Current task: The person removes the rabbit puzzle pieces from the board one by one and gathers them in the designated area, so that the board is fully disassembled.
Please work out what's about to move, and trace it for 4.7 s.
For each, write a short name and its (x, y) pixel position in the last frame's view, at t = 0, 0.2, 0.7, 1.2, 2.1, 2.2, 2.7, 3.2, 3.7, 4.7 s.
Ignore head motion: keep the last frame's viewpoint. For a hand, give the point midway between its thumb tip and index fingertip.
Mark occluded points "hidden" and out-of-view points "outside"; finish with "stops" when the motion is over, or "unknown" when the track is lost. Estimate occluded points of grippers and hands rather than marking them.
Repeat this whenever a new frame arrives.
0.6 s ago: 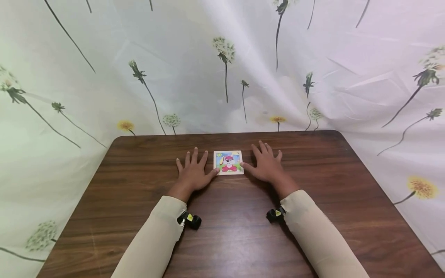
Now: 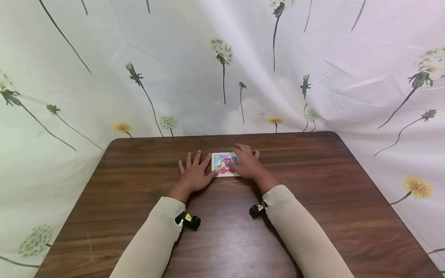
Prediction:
right hand: (220, 155) (214, 156) (209, 160) stops

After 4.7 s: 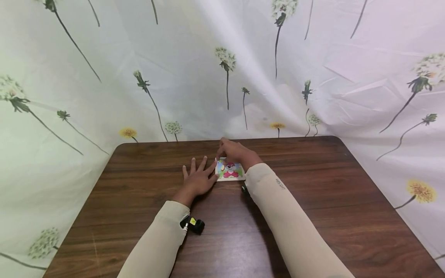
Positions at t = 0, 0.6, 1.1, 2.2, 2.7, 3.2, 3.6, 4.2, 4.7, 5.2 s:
blue and green corner puzzle piece: (221, 161) (222, 161) (221, 162) (220, 161) (221, 161) (221, 160) (224, 160) (240, 159) (246, 160) (249, 162)
right hand: (211, 163) (211, 162) (212, 162) (213, 160) (211, 162) (210, 161) (214, 159) (230, 157) (238, 159) (240, 159)

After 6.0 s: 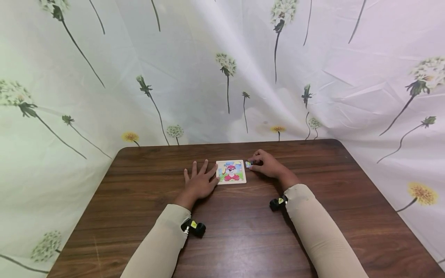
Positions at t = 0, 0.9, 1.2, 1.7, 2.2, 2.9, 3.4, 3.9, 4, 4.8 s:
right hand: (240, 164) (237, 159) (231, 160) (222, 164) (219, 165) stops

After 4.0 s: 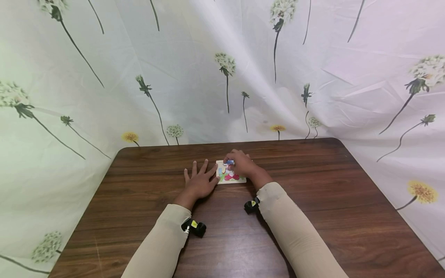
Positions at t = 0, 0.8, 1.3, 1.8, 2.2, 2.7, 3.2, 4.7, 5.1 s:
blue and pink edge puzzle piece: (230, 163) (230, 163) (232, 161) (240, 161) (247, 161) (255, 162) stops
right hand: (217, 166) (217, 164) (222, 160) (229, 160) (236, 160) (244, 161) (248, 161) stops

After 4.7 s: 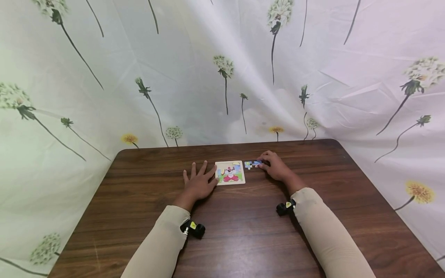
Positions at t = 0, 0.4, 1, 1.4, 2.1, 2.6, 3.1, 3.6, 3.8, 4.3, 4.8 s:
right hand: (249, 163) (249, 163) (248, 161) (243, 160) (229, 164) (226, 167) stops

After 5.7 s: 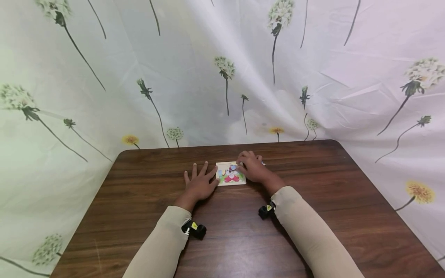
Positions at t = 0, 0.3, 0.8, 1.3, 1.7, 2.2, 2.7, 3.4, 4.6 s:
blue and yellow corner puzzle piece: (234, 166) (241, 165) (253, 164) (264, 163) (269, 163) stops
right hand: (227, 166) (234, 165) (246, 164) (257, 162) (262, 163) (262, 164) (262, 163) (259, 161) (226, 165)

